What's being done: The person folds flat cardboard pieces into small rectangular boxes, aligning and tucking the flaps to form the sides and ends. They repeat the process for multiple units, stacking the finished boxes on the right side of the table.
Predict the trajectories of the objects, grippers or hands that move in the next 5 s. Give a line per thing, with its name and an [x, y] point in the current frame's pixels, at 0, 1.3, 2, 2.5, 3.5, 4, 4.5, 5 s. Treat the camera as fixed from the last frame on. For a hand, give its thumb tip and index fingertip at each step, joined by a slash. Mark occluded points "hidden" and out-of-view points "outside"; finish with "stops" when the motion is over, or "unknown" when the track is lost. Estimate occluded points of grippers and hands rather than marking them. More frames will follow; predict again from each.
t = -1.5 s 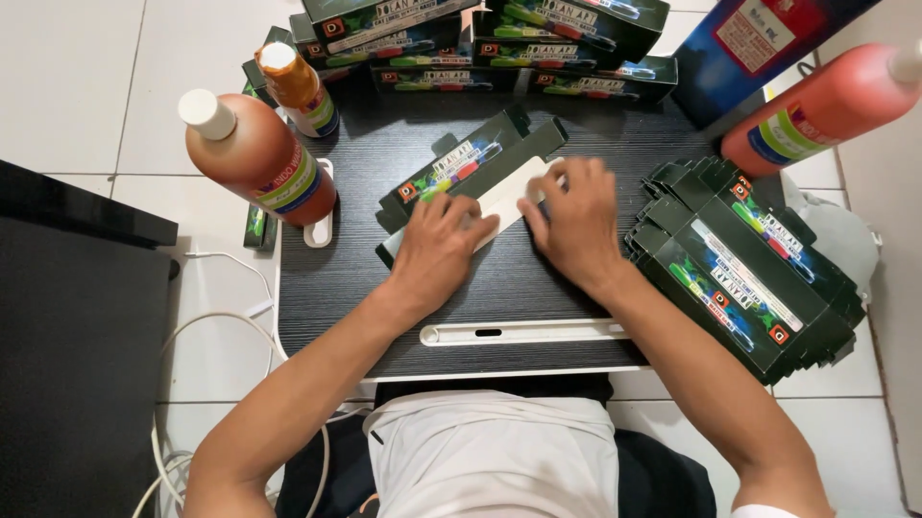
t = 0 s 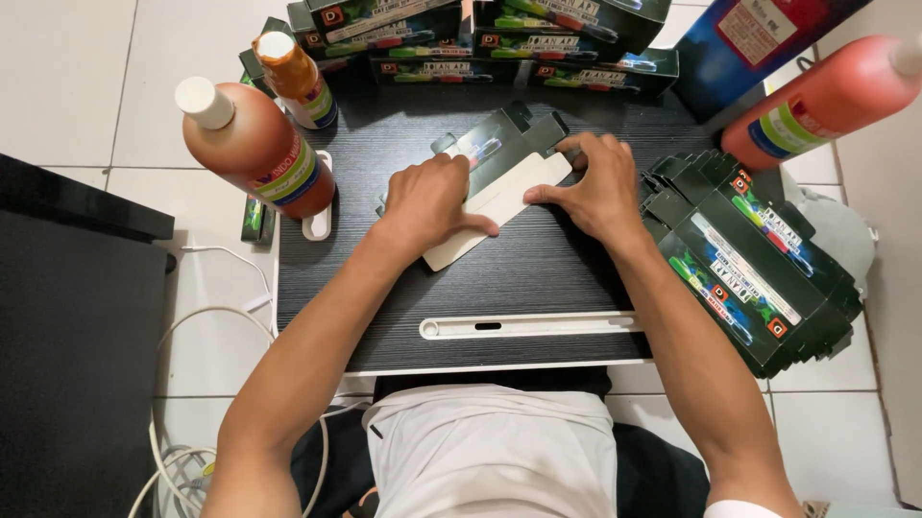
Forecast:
flat cardboard box blank, dark green printed outside and white inside: [480, 183] [459, 169] [456, 174] [449, 167] [463, 174] [459, 179] [476, 166] [537, 165]
left hand: [492, 234]/[455, 189] [464, 212]/[471, 200] [494, 238]/[480, 240] [500, 221]/[473, 223] [469, 244]/[437, 211] [449, 278]/[437, 210] [540, 237]/[500, 214] [520, 194]/[504, 197]
right hand: [524, 201]/[560, 151] [534, 186]/[523, 158] [532, 200]/[536, 193] [508, 206]/[532, 185] [525, 192]/[555, 160] [535, 178]/[568, 164] [544, 168]/[566, 163] [670, 104]/[644, 95]

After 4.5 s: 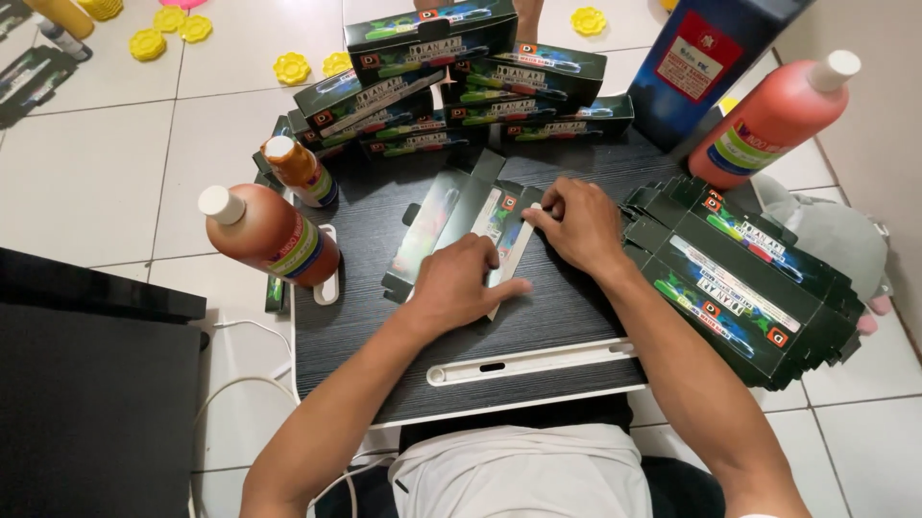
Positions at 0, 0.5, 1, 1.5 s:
flat cardboard box blank, dark green printed outside and white inside: [465, 227] [502, 225] [516, 273] [517, 294]
left hand: [528, 284]/[491, 267] [490, 252]/[477, 256] [454, 218]/[446, 196] [456, 241]/[459, 235]
right hand: [530, 219]/[549, 213] [621, 154]/[603, 146] [532, 229]/[552, 185] [503, 245]/[493, 226]

